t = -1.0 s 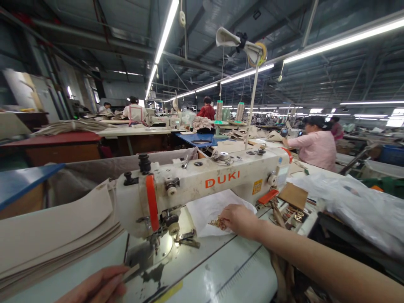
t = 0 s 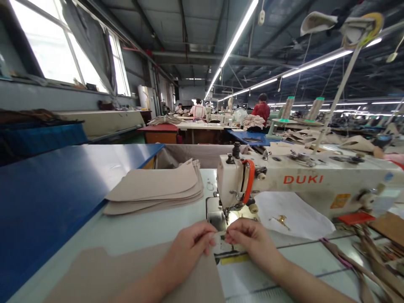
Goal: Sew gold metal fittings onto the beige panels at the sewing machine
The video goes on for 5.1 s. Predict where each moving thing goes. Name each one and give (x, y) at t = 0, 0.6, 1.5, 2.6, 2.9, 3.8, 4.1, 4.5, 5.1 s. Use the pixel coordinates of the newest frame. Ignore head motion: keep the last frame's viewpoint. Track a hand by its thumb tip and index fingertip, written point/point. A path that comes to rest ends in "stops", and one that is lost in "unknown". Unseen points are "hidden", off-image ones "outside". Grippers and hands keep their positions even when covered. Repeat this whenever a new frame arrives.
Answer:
gold metal fitting: (226, 233) (222, 230) (220, 238) (218, 253) (218, 242) (220, 238) (220, 238) (220, 243) (219, 252)
small beige fabric strip: (219, 234) (218, 230) (217, 237) (217, 251) (216, 241) (218, 240) (218, 240) (224, 243) (224, 252)
single beige panel: (139, 276) (139, 276) (139, 276) (139, 276) (139, 276) (139, 276) (139, 276) (148, 278) (155, 280)
left hand: (212, 233)/(217, 239) (213, 232)/(218, 235) (220, 243)/(217, 239) (212, 261)/(212, 254) (217, 246)/(213, 246) (217, 242)/(216, 236) (219, 241)/(221, 244) (193, 237)/(192, 224) (202, 251)/(203, 228)
right hand: (227, 234)/(228, 236) (225, 233)/(221, 232) (220, 243)/(221, 246) unknown

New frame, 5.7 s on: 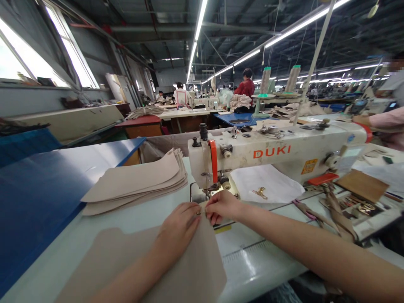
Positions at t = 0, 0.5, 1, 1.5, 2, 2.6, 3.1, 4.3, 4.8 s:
left hand: (197, 217)/(203, 213) (202, 212)/(205, 219) (202, 212)/(205, 217) (204, 210)/(207, 216) (203, 211)/(206, 216) (204, 210)/(207, 216) (206, 209)/(208, 214) (206, 210)/(209, 215) (204, 213)/(209, 215)
right hand: (205, 214)/(206, 215) (209, 211)/(208, 214) (214, 216)/(212, 219) (213, 215)/(214, 219) (223, 231)/(222, 230) (211, 235)/(215, 236) (212, 233)/(216, 236) (210, 227)/(210, 226) (210, 229)/(211, 227)

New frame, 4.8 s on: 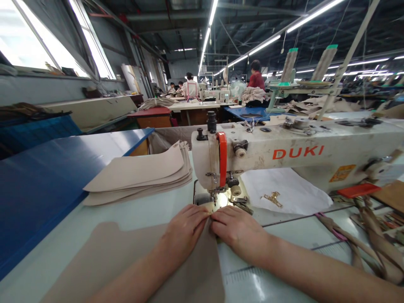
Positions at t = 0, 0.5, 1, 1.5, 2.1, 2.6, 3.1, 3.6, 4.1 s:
single beige panel: (145, 259) (162, 239) (164, 228) (161, 238) (158, 235) (163, 232) (161, 236) (128, 280) (38, 296)
left hand: (207, 217)/(212, 219) (213, 207)/(218, 208) (214, 201)/(217, 203) (212, 203)/(217, 204) (209, 212)/(216, 206) (209, 209)/(215, 203) (212, 206)/(216, 201) (193, 240)/(202, 219) outside/(39, 260)
right hand: (213, 235)/(215, 233) (216, 224)/(219, 223) (218, 216)/(219, 216) (218, 219)/(218, 217) (217, 227)/(220, 225) (217, 223)/(219, 222) (217, 222)/(217, 220) (210, 252)/(205, 251) (211, 250)/(203, 250)

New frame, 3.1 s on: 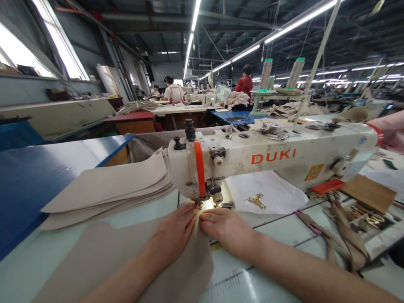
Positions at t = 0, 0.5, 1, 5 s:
single beige panel: (139, 257) outside outside hidden
left hand: (196, 216)/(201, 209) (176, 256)/(185, 231) outside unknown
right hand: (202, 232)/(202, 230) (193, 267)/(189, 266) (194, 265)/(187, 266) unknown

